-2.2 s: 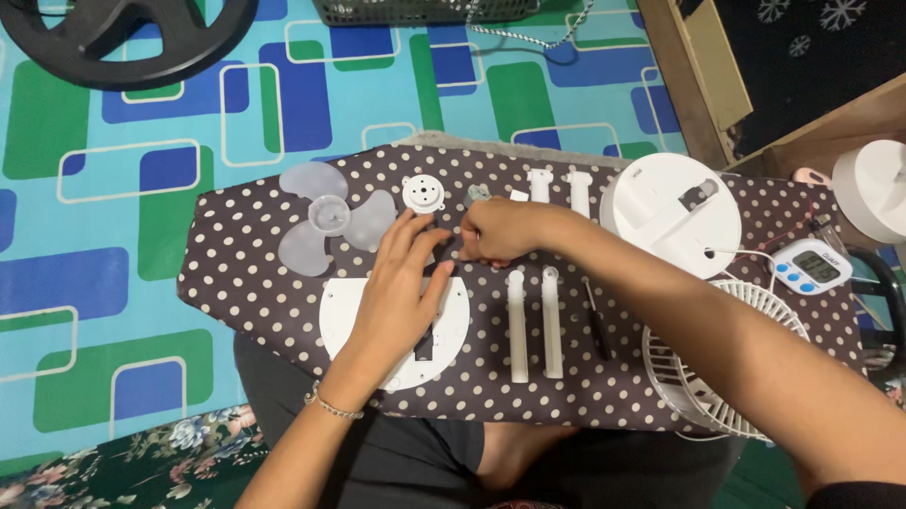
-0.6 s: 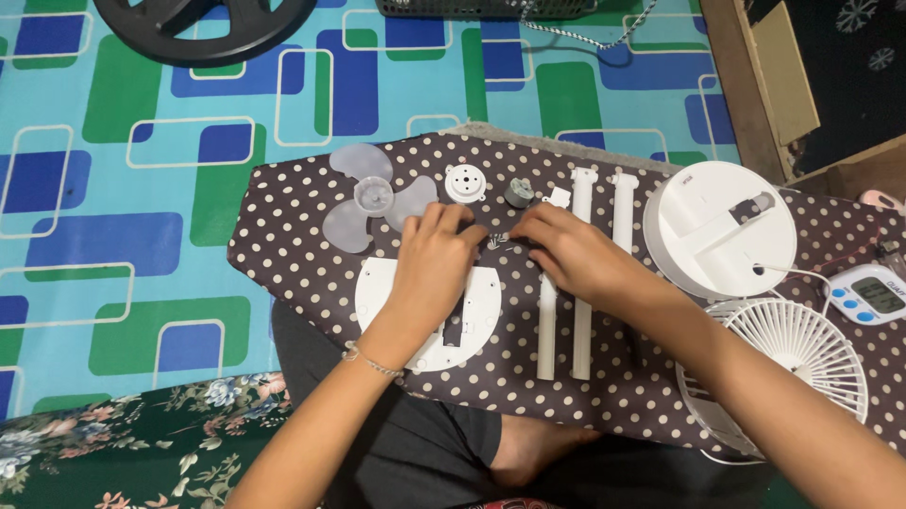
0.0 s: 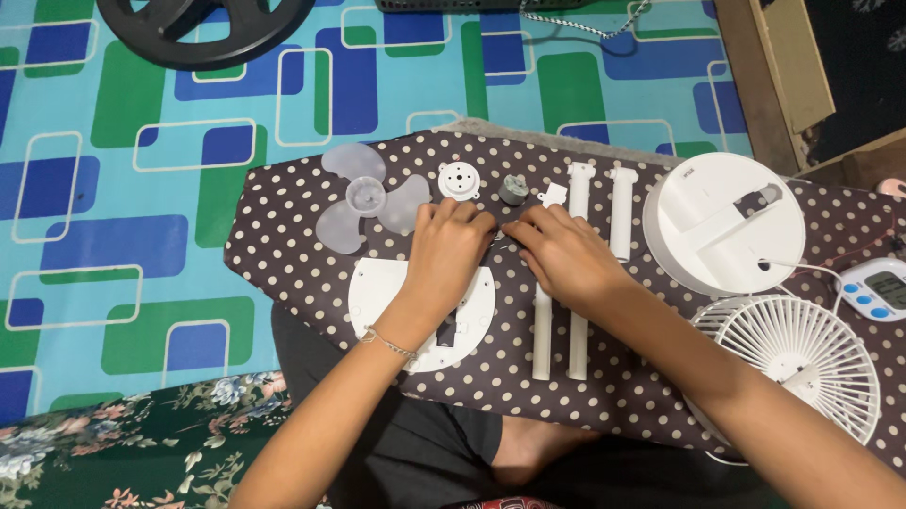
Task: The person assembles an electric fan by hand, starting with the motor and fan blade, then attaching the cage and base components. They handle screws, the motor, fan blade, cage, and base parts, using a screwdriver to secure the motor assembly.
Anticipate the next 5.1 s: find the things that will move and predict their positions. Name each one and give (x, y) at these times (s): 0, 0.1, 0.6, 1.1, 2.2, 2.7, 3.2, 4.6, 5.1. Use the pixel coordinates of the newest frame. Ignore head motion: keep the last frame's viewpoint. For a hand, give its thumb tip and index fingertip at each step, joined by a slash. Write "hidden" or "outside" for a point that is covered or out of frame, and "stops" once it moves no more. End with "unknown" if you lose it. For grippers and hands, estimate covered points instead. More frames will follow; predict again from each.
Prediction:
translucent three-blade fan propeller: (365, 195) (365, 195) (365, 195) (365, 195) (365, 195) (365, 195) (365, 195) (357, 186) (304, 171)
black-handled screwdriver: (608, 343) (608, 343) (608, 343) (608, 343) (608, 343) (641, 335) (679, 328) (608, 312) (608, 312)
left hand: (488, 236)/(489, 231) (491, 233)/(489, 232) (477, 227)/(487, 215) (471, 247)/(489, 212) (557, 335)/(534, 262) (595, 368)/(578, 291) (606, 379)/(597, 301) (371, 205)/(361, 165) (291, 180)/(286, 153)
right hand: (527, 256)/(510, 229) (525, 253)/(508, 226) (527, 252)/(513, 225) (532, 274)/(516, 232) (581, 331)/(602, 287) (623, 360)/(642, 326) (621, 364)/(621, 340) (478, 265)/(479, 233) (447, 200)/(433, 161)

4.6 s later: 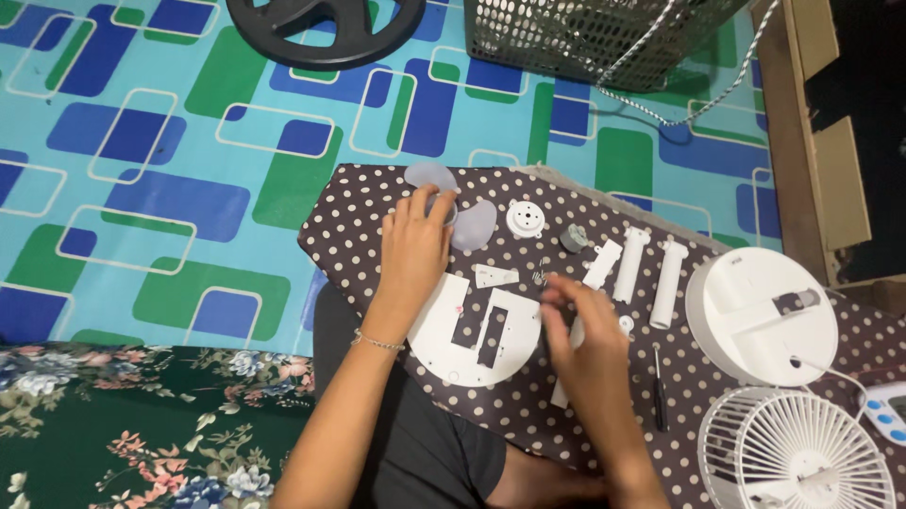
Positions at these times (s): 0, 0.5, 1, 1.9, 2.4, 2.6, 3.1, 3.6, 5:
translucent three-blade fan propeller: (444, 209) (409, 186) (421, 188) (424, 194) (470, 202) (483, 184) (455, 208) (451, 221) (451, 221)
small gray cylindrical motor: (573, 238) (573, 238) (573, 238) (581, 237) (586, 237) (588, 238) (608, 268) (608, 350) (592, 373)
black-handled screwdriver: (660, 392) (660, 392) (660, 392) hidden hidden hidden hidden hidden (684, 426)
left hand: (450, 229)/(454, 192) (397, 191)/(394, 166) (403, 205)/(410, 171) (415, 215)/(396, 175) (449, 224)/(423, 174) (461, 247)/(456, 195) (427, 252)/(430, 237) (461, 298)/(463, 264) (594, 393)/(604, 355)
right hand: (545, 308)/(552, 279) (523, 242)/(521, 204) (495, 273)/(490, 256) (563, 233)/(579, 190) (570, 245)/(585, 214) (575, 244)/(588, 216) (603, 272)/(615, 245) (629, 364)/(632, 335) (677, 424)/(674, 401)

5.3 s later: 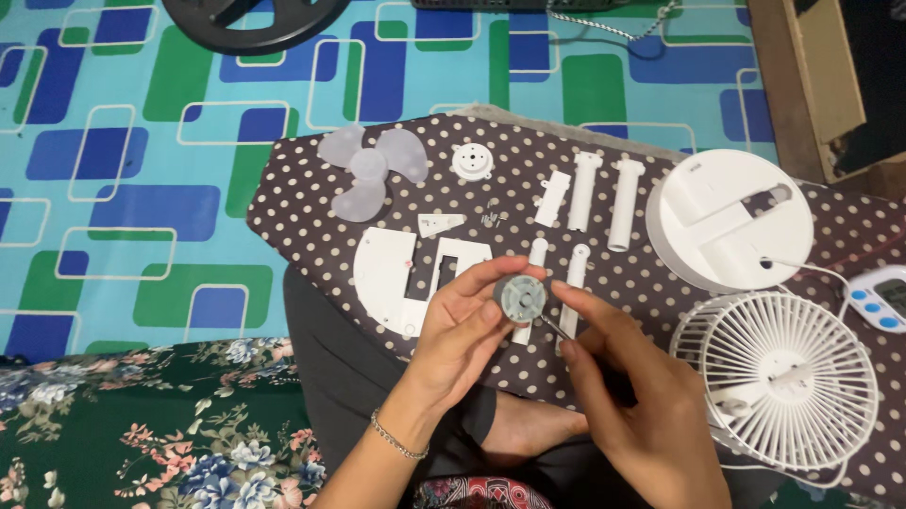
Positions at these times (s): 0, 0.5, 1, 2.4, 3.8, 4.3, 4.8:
small gray cylindrical motor: (521, 297) (511, 302) (509, 300) (522, 289) (535, 305) stops
black-handled screwdriver: (573, 344) (552, 351) (547, 339) (556, 333) (676, 306) (561, 334) (559, 332)
left hand: (495, 306)/(523, 263) (487, 307)/(518, 265) (493, 312)/(513, 268) (524, 313)/(507, 273) (537, 332)/(525, 300) (541, 327)/(535, 282) (539, 329)/(539, 288)
right hand: (572, 352)/(568, 289) (549, 358)/(545, 298) (539, 343)/(543, 286) (556, 342)/(556, 294) (656, 301)/(662, 290) (566, 346)/(560, 312) (566, 343)/(559, 310)

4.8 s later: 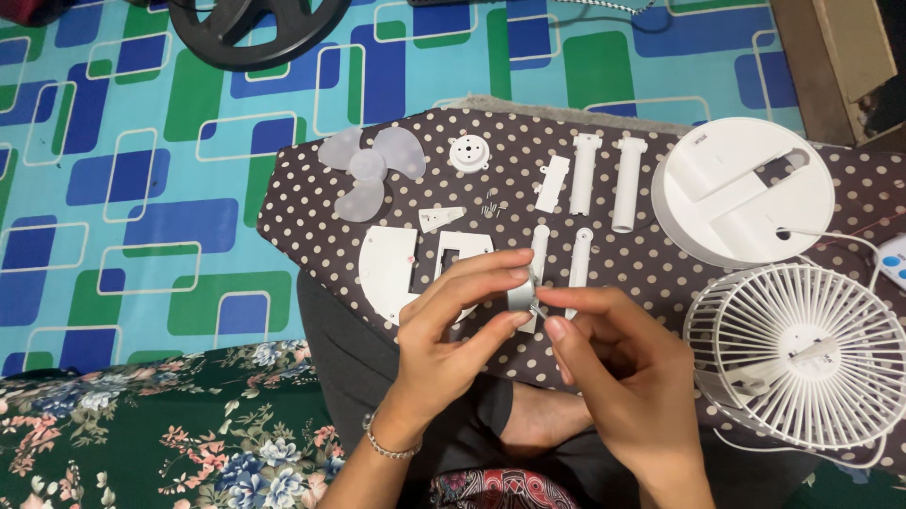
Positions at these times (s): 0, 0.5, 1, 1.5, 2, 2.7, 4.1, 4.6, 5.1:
small gray cylindrical motor: (522, 294) (505, 278) (574, 293) (611, 284) (604, 281) (607, 277) stops
black-handled screwdriver: (546, 320) (606, 292) (649, 299) (652, 320) (628, 295) (626, 283) (655, 293) (644, 290) (643, 273)
left hand: (522, 317)/(516, 276) (512, 305)/(499, 258) (574, 317)/(577, 272) (605, 295)/(616, 271) (598, 295)/(611, 268) (602, 291)/(609, 266) (605, 290)/(612, 262) stops
right hand: (553, 330)/(547, 297) (607, 298)/(608, 261) (640, 310)/(631, 269) (642, 319)/(646, 312) (632, 304)/(635, 310) (630, 291)/(641, 291) (648, 298)/(658, 303) (639, 295)/(653, 304) (646, 288)/(662, 304)

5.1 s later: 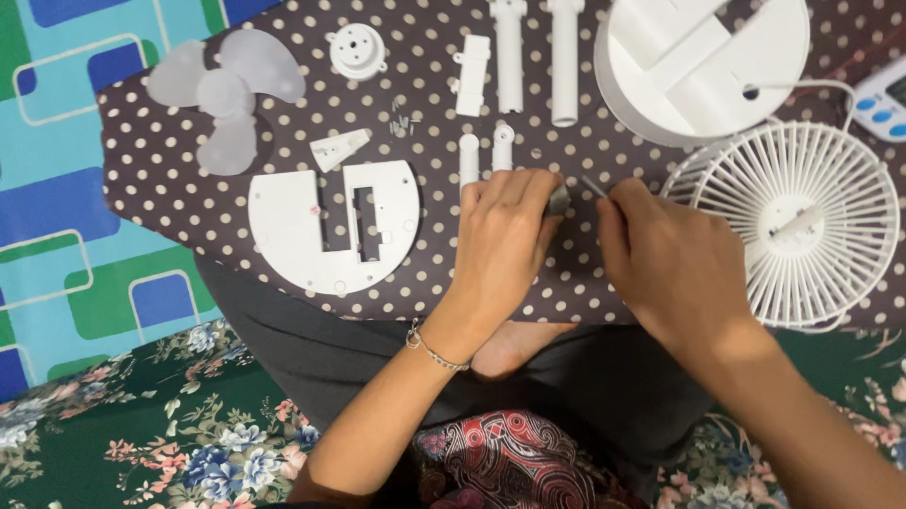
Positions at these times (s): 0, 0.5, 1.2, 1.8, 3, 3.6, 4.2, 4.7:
small gray cylindrical motor: (556, 199) (375, 238) (354, 256) (359, 258) (387, 262) (532, 264) (552, 263) (551, 260)
black-handled screwdriver: (600, 194) hidden hidden hidden hidden (566, 193) stops
tiny metal screw: hidden hidden hidden (409, 150) hidden (555, 249) (561, 245) (559, 237)
left hand: (554, 219)/(559, 180) (391, 254)/(363, 218) (370, 275)/(340, 233) (373, 271)/(349, 233) (401, 277)/(376, 237) (524, 286)/(529, 241) (542, 280)/(549, 240) (542, 280)/(550, 237)
right hand: (605, 210)/(626, 225) (500, 196)/(489, 178) (427, 151)/(418, 144) (420, 159)/(414, 145) (425, 156)/(420, 149) (567, 262)/(560, 254) (567, 252)/(566, 248) (568, 239)/(562, 237)

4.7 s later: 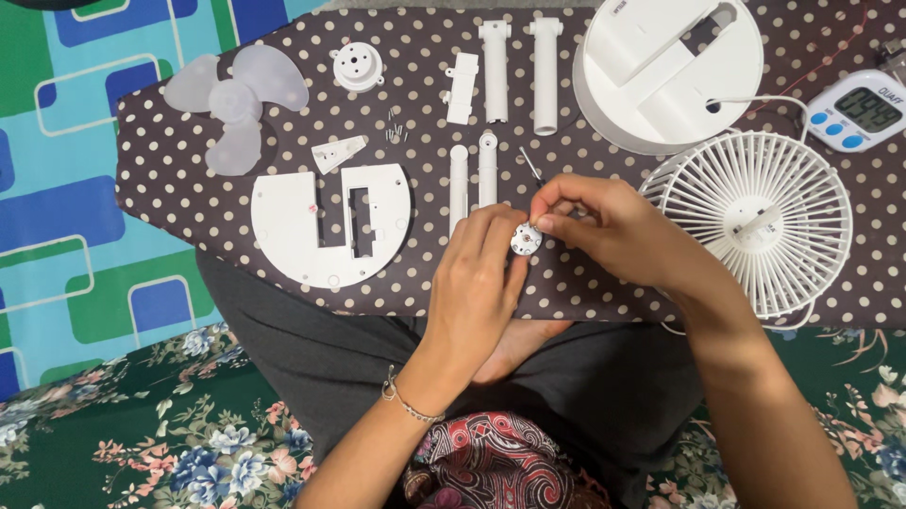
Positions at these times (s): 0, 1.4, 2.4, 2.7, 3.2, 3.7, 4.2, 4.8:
small gray cylindrical motor: (525, 239) (520, 244) (500, 228) (477, 226) (493, 251) (490, 254) (486, 259) (488, 266)
tiny metal screw: (534, 223) (529, 226) hidden hidden (511, 235) (507, 240) (500, 240) (504, 246)
left hand: (518, 259)/(524, 218) (514, 262)/(518, 226) (504, 247)/(495, 206) (484, 246)/(470, 209) (497, 272)/(487, 221) (488, 278)/(475, 220) (484, 279)/(477, 239) (480, 283)/(481, 238)
right hand: (541, 224)/(537, 224) (532, 225)/(537, 223) (546, 241)/(541, 215) (518, 259)/(519, 245) (529, 244)/(522, 229) (520, 246)/(511, 236) (518, 247)/(513, 229) (518, 254)/(519, 237)

